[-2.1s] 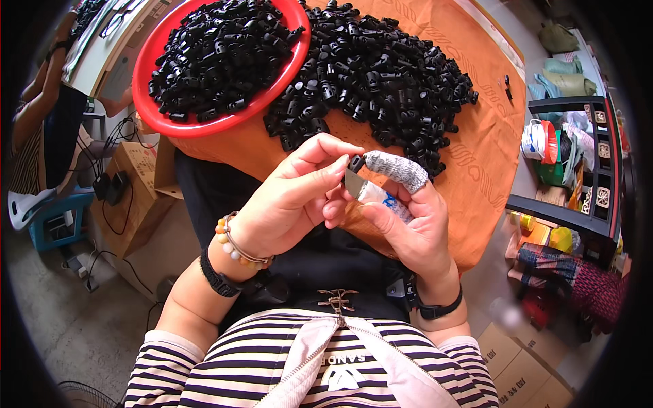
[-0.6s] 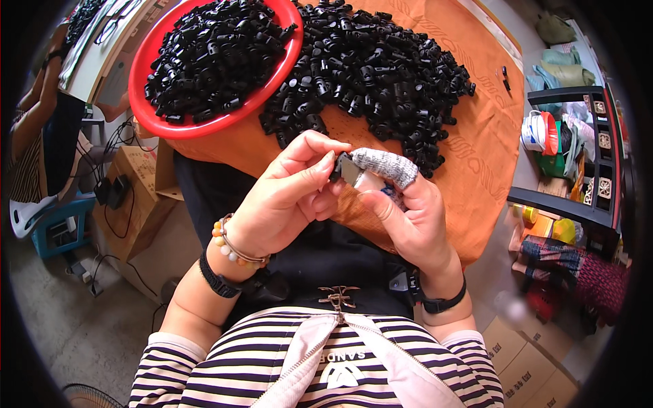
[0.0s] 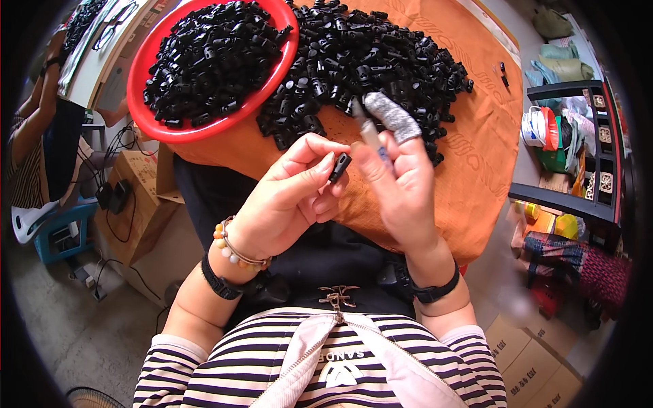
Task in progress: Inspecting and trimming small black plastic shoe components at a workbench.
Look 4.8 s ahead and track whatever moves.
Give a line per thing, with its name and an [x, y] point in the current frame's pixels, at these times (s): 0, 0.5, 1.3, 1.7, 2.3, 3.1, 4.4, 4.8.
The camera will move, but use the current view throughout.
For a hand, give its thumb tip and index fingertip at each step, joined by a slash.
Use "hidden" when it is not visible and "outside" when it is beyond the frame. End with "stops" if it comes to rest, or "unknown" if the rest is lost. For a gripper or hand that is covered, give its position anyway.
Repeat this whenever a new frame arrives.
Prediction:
trimming knife with white and blue wrapped handle: [371, 136] [467, 158] [451, 169] [417, 175] [368, 180] [355, 187] [351, 198] [349, 199]
small black plastic part: [339, 168] [171, 57] hidden hidden hidden hidden hidden hidden
small black plastic part: hidden hidden [437, 165] [391, 174] [320, 164] [318, 178] stops
left hand: [323, 159]/[340, 149] [155, 89]/[173, 59] [318, 152]/[332, 143] [369, 170]/[376, 167] [310, 141]/[326, 152] [315, 145]/[325, 155] [317, 145]/[330, 156] [314, 146]/[325, 157]
right hand: [362, 150]/[376, 105] [450, 155]/[475, 131] [437, 173]/[463, 144] [392, 189]/[426, 136] [360, 201]/[370, 138] [347, 205]/[349, 162] [346, 214]/[348, 164] [345, 210]/[345, 167]

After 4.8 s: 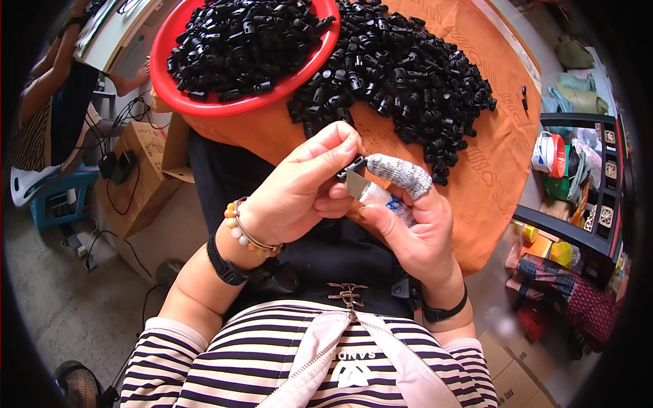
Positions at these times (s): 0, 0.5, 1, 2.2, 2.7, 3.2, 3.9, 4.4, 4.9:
trimming knife with white and blue wrapped handle: [377, 197] [379, 197] [376, 195] [377, 186] [378, 189] [385, 181] [446, 167] [445, 169] [437, 173]
small black plastic part: [352, 168] [355, 166] [353, 167] [349, 158] [354, 161] [351, 163] [220, 61] hidden hidden
left hand: [350, 139]/[358, 152] [352, 138]/[362, 148] [351, 140]/[357, 152] [347, 135]/[358, 142] [353, 139]/[360, 144] [351, 138]/[357, 151] [203, 71]/[221, 54] [183, 54]/[202, 30] [216, 66]/[226, 32]
right hand: [371, 207]/[376, 165] [374, 211]/[380, 162] [372, 208]/[377, 163] [374, 194]/[381, 145] [370, 198]/[379, 153] [372, 192]/[381, 149] [427, 170]/[454, 144] [431, 171]/[466, 148] [425, 177]/[461, 154]

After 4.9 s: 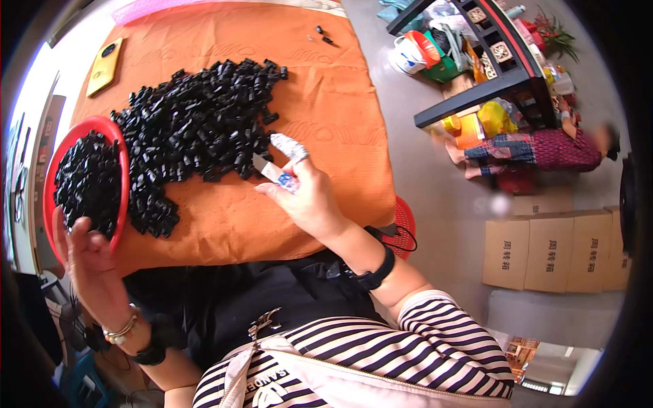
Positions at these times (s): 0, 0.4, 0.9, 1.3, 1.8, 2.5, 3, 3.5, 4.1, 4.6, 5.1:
trimming knife with white and blue wrapped handle: [276, 174] [245, 177] [222, 186] [223, 220] [216, 201] [213, 197] [211, 229] [205, 233] [212, 225] [209, 235] [210, 233]
small black plastic part: hidden [240, 211] [214, 221] [191, 220] [192, 219] [194, 221] [180, 224] [183, 222] [184, 229] [183, 223] [182, 223]
left hand: [82, 233]/[75, 202] [234, 227]/[231, 195] [201, 225]/[206, 206] [176, 215]/[190, 199] [177, 215]/[194, 199] [177, 214]/[189, 205] [166, 215]/[176, 212] stops
right hand: [268, 186]/[285, 141] [234, 199]/[237, 146] [223, 184]/[212, 161] [223, 235]/[213, 190] [213, 219]/[207, 172] [203, 214]/[201, 172] [211, 237]/[197, 203] [208, 242]/[192, 211] [214, 236]/[200, 209] stops

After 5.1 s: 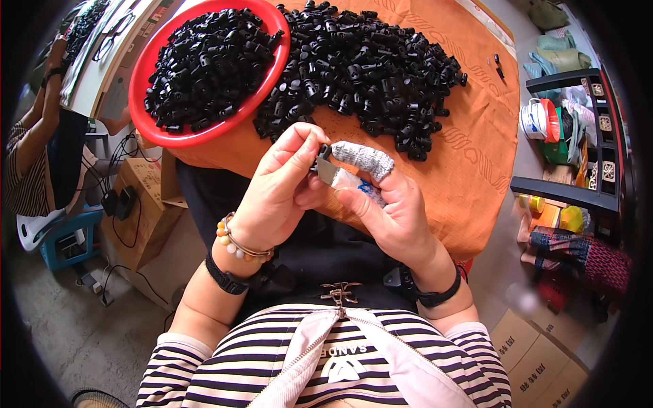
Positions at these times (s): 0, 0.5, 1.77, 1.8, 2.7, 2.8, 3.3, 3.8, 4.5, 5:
trimming knife with white and blue wrapped handle: [347, 182] [355, 152] [362, 179] [366, 176] [448, 142] [443, 144] [443, 146] [401, 141] [376, 179] [371, 182]
small black plastic part: [321, 155] [328, 177] [329, 169] [332, 167] hidden hidden hidden hidden hidden hidden
small black plastic part: hidden hidden hidden hidden hidden hidden hidden [374, 173] [356, 152] [354, 153]
left hand: [311, 140]/[323, 145] [324, 147]/[334, 155] [322, 144]/[335, 153] [324, 144]/[337, 154] [139, 87]/[158, 59] [151, 86]/[172, 59] [332, 153]/[343, 140] [364, 160]/[366, 167] [337, 145]/[355, 143] [333, 148]/[354, 143]
right hand: [346, 189]/[344, 153] [351, 159]/[356, 115] [357, 193]/[355, 153] [359, 190]/[358, 151] [434, 146]/[460, 120] [429, 145]/[455, 115] [424, 150]/[448, 115] [388, 154]/[397, 105] [373, 186]/[373, 147] [367, 188]/[373, 146]

